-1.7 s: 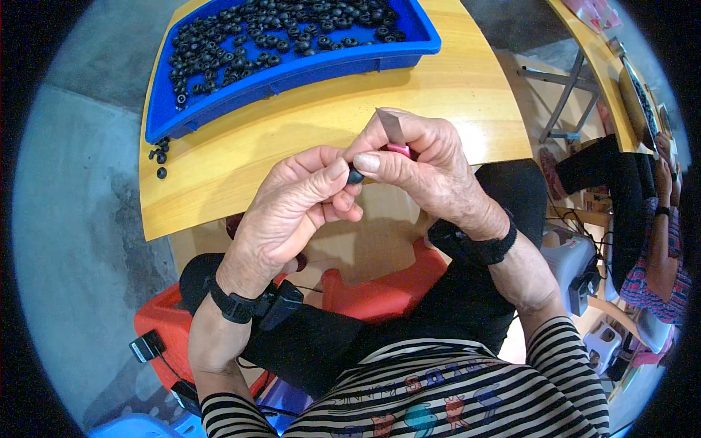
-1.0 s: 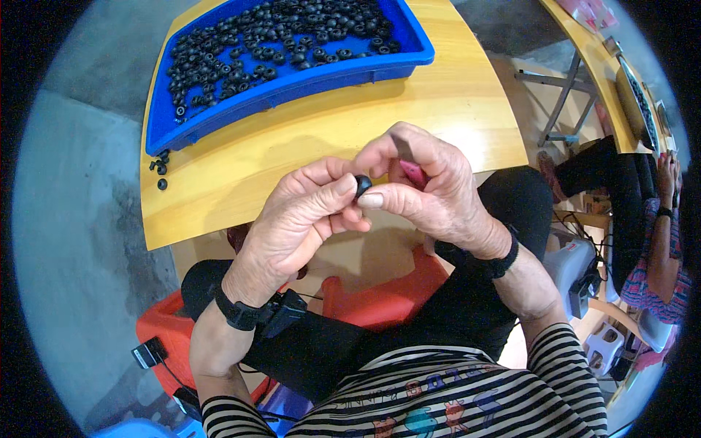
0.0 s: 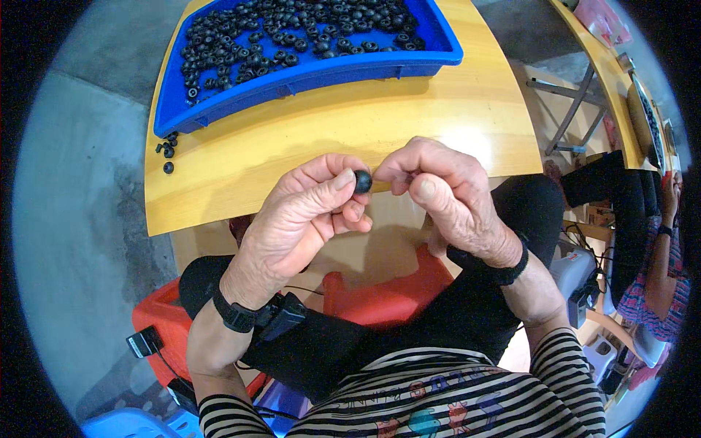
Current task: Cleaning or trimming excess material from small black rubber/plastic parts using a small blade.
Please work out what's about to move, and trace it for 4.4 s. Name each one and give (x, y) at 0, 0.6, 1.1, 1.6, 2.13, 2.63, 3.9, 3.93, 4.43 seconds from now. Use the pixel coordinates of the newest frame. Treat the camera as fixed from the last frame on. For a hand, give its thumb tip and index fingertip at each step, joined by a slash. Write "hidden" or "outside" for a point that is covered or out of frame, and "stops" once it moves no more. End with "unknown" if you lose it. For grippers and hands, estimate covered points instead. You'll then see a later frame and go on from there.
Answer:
small knife with pink handle: (414, 177) (420, 171) (433, 178) (400, 206) hidden hidden (422, 180) (421, 179) (487, 182)
small round black plastic part: (361, 181) (378, 193) (371, 187) (371, 188) (375, 191) (374, 191) (392, 209) (392, 209) (446, 181)
left hand: (337, 173)/(359, 168) (358, 185)/(378, 179) (352, 180)/(369, 171) (349, 178)/(369, 179) (350, 184)/(369, 179) (350, 186)/(368, 180) (375, 202)/(390, 192) (375, 203)/(390, 194) (393, 170)/(405, 165)
right hand: (401, 192)/(390, 173) (384, 190)/(380, 179) (429, 180)/(400, 171) (392, 226)/(395, 204) unknown

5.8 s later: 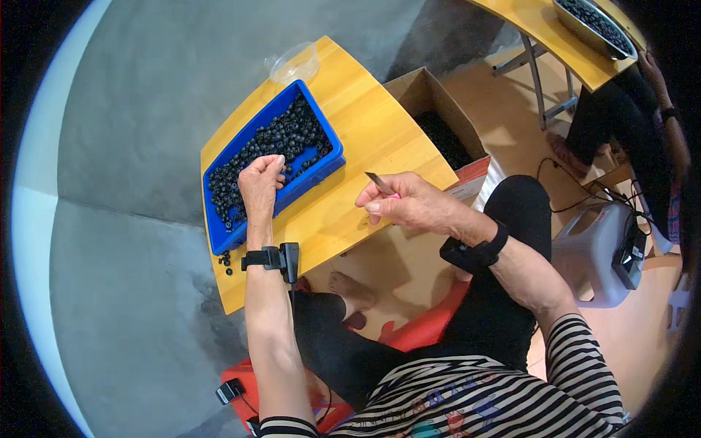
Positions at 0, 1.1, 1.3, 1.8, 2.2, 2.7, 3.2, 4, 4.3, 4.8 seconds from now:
small knife with pink handle: (391, 193) (364, 203) (364, 212) (380, 199) (383, 196) (380, 200) (388, 197) (389, 202) (370, 222) hidden
small round black plastic part: hidden (338, 210) (337, 216) (352, 221) (351, 216) (358, 221) (350, 217) (350, 216) (352, 218) (355, 219)
left hand: (282, 159)/(284, 161) (323, 210)/(326, 197) (327, 215)/(331, 204) (339, 219)/(349, 212) (341, 217)/(352, 207) (349, 221)/(357, 213) (337, 219)/(348, 210) stops
right hand: (370, 206)/(367, 209) (343, 232)/(333, 210) (343, 235)/(332, 211) (353, 218)/(352, 210) (358, 210)/(355, 206) (359, 216)/(357, 214) (363, 214)/(362, 202) (370, 213)/(378, 207) (368, 227)/(374, 221) unknown

